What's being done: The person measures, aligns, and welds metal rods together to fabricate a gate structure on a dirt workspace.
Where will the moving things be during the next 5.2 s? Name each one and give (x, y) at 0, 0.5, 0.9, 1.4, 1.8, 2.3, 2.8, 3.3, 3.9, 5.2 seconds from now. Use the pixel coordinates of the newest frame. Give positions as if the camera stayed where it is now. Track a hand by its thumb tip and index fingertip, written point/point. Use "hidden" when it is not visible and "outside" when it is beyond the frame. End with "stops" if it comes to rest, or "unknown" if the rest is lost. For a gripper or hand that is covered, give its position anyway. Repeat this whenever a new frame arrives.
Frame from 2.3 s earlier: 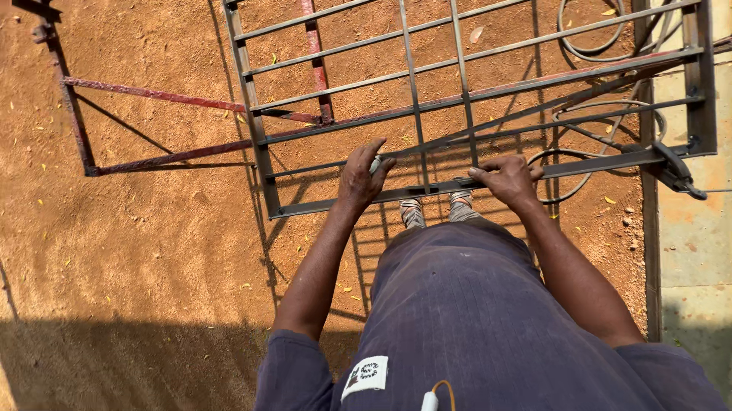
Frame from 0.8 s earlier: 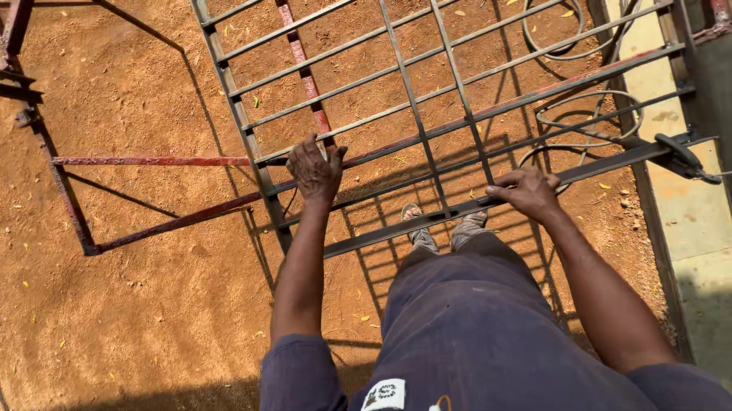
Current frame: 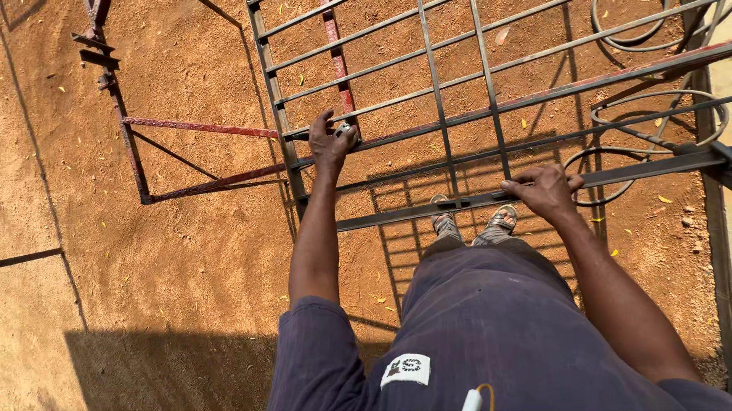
black welding electrode holder: (718, 162) (718, 162) (718, 162) (717, 167) outside (602, 215) (586, 214) (587, 217) (566, 232) (568, 232)
left hand: (354, 130)/(331, 113) (502, 146)/(478, 140) (509, 143)/(484, 138) (504, 144)/(484, 139) (499, 137)/(482, 135) (500, 138)/(482, 133) (500, 137)/(483, 132) (487, 124)/(484, 129) (503, 136)/(485, 129) (493, 132)/(483, 129)
right hand: (501, 188)/(514, 184) (500, 188)/(509, 183) (505, 184)/(516, 178) (681, 176)/(707, 164) outside (590, 246)/(617, 195) (571, 246)/(594, 193) (570, 245)/(595, 195) (554, 258)/(575, 211) (556, 256)/(579, 211)

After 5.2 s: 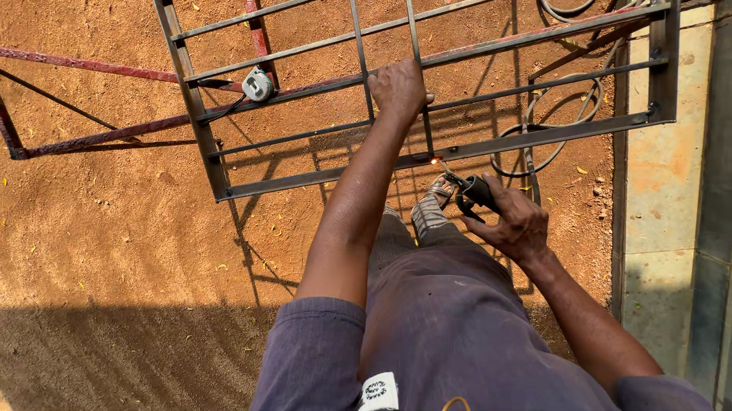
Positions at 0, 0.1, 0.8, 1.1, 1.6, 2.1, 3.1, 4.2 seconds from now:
tape measure: (257, 85) (257, 85) (257, 85) (257, 85) (257, 85) (257, 85) (257, 85) (276, 89)
black welding electrode holder: (477, 195) (476, 194) (474, 193) (474, 192) (475, 192) (647, 162) (667, 133) (660, 134)
left hand: (419, 88)/(408, 84) (418, 84)/(409, 81) (424, 91)/(407, 83) (424, 90)/(409, 83) (409, 77)/(410, 83) (425, 92)/(406, 86) (431, 98)/(409, 81) (287, 93)/(266, 80)
right hand: (465, 219)/(487, 174) (463, 217)/(485, 173) (462, 219)/(484, 174) (462, 217)/(482, 173) (461, 218)/(481, 173) (611, 157)/(637, 157) (639, 123)/(650, 125) (336, 175)/(343, 148)

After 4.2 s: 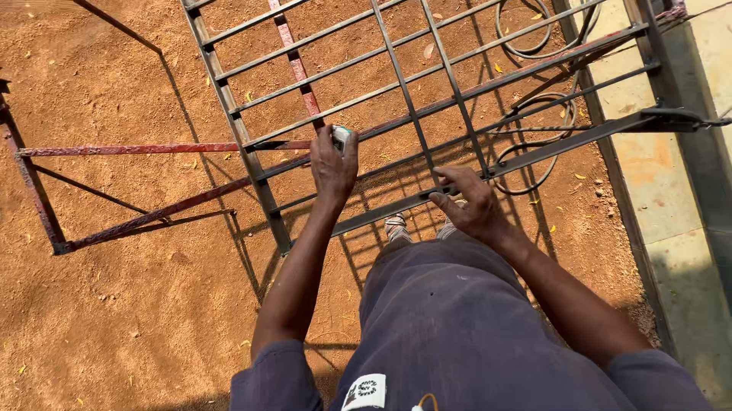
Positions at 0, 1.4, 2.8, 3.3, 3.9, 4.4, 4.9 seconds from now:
tape measure: (340, 137) (617, 112) (589, 96) (592, 86) (598, 87) (558, 98) (522, 107)
left hand: (355, 137)/(331, 130) (435, 164)/(433, 166) (443, 162)/(440, 163) (442, 161)/(439, 162) (447, 161)/(440, 166) stops
right hand: (431, 196)/(434, 170) (597, 128)/(602, 121) (570, 111)/(574, 107) (570, 105)/(573, 101) (583, 104)/(585, 101) (579, 101)/(584, 99) (511, 126)/(514, 122)

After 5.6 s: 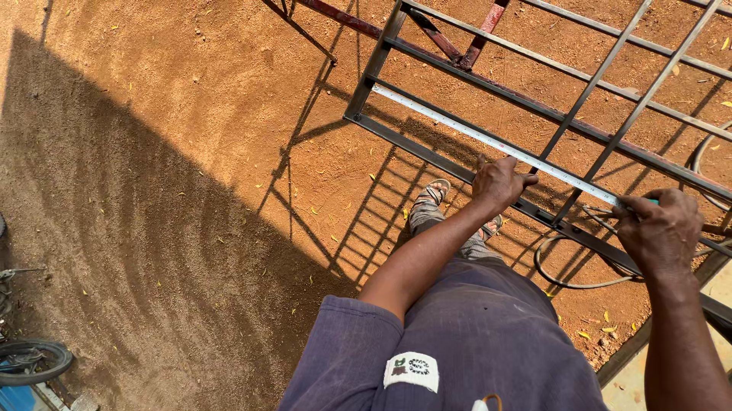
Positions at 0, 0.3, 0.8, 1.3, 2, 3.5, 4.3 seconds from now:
tape measure: (648, 207) (648, 204) (639, 204) (637, 204) (636, 203) (620, 251) outside
thin square metal rod: (586, 94) (585, 92) (572, 103) (574, 102) (574, 98) (574, 89) (574, 89)
left hand: (540, 178)/(513, 182) (541, 178)/(513, 182) (536, 179)/(510, 182) (538, 178)/(517, 177) (531, 177)/(511, 182) (527, 172)/(574, 114) (530, 179)/(570, 121)
right hand: (619, 211)/(626, 212) (618, 209)/(627, 210) (610, 208)/(615, 207) (611, 203)/(615, 203) (614, 205)/(616, 202) (623, 246)/(626, 231) outside

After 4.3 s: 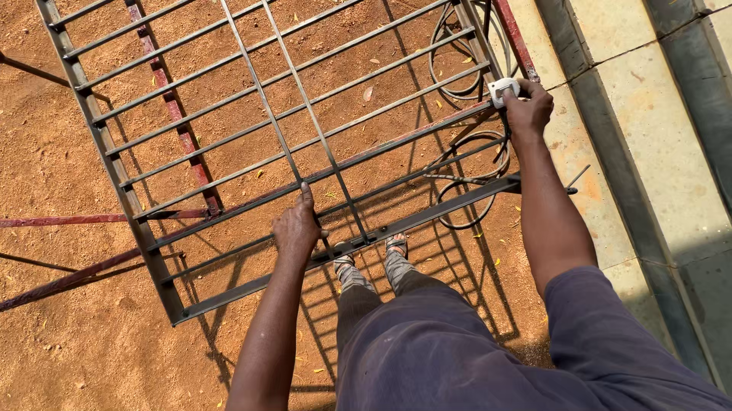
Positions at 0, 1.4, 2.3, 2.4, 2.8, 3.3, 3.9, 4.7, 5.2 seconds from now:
black welding electrode holder: (517, 183) (536, 197) (356, 303) (353, 300) (352, 301) (350, 298) (348, 295) (349, 296) (389, 285)
left hand: (324, 233)/(302, 184) (328, 236)/(296, 180) (306, 202)/(296, 170) (305, 202)/(296, 170) (306, 199)/(298, 170) (303, 198)/(299, 176) (307, 190)/(295, 164) (306, 189)/(295, 164) (311, 201)/(294, 166)
right hand: (507, 94)/(518, 82) (523, 187)/(554, 185) (355, 320)/(369, 275) (352, 321)/(367, 274) (349, 322)/(365, 275) (347, 320)/(363, 274) (347, 318)/(363, 272) (348, 318)/(362, 271) (380, 299)/(401, 259)

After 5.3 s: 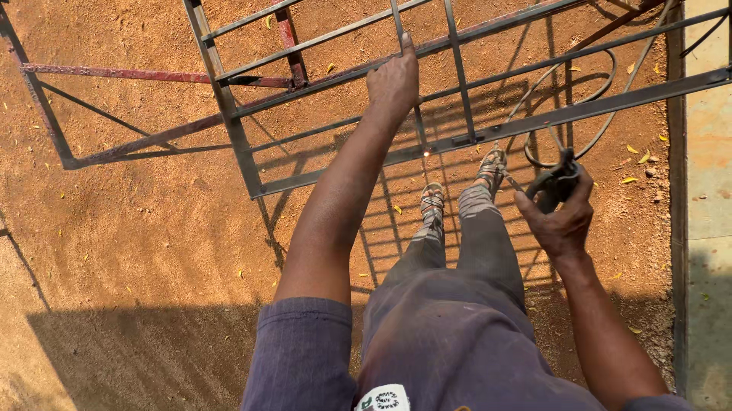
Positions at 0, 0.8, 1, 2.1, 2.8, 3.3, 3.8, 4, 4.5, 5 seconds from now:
black welding electrode holder: (554, 185) (720, 106) (729, 98) (721, 93) stops
small dark metal spacer: (412, 154) (412, 154) (412, 154) (412, 152) (377, 142) (421, 142) (375, 152) (375, 154) (364, 155) (367, 158)
small dark metal spacer: (462, 140) (462, 140) (462, 140) (462, 140) (462, 140) (465, 141) (465, 141) (467, 143) (512, 126) (500, 122)
left hand: (409, 81)/(400, 31) (408, 103)/(399, 40) (401, 102)/(397, 36) (403, 151)/(405, 146) (379, 136)/(377, 133) (428, 139)/(430, 127) (379, 146)/(381, 137) (378, 150)/(380, 142) (366, 149)/(368, 142) (370, 156)/(369, 148)
right hand: (519, 196)/(569, 167) (722, 88)/outside (714, 79)/(729, 96) (560, 128)/(566, 122) (467, 133)/(470, 121) (469, 144)/(474, 135) (468, 132)/(475, 136) (466, 133)/(477, 135) (497, 124)/(518, 135) (489, 120)/(508, 133)

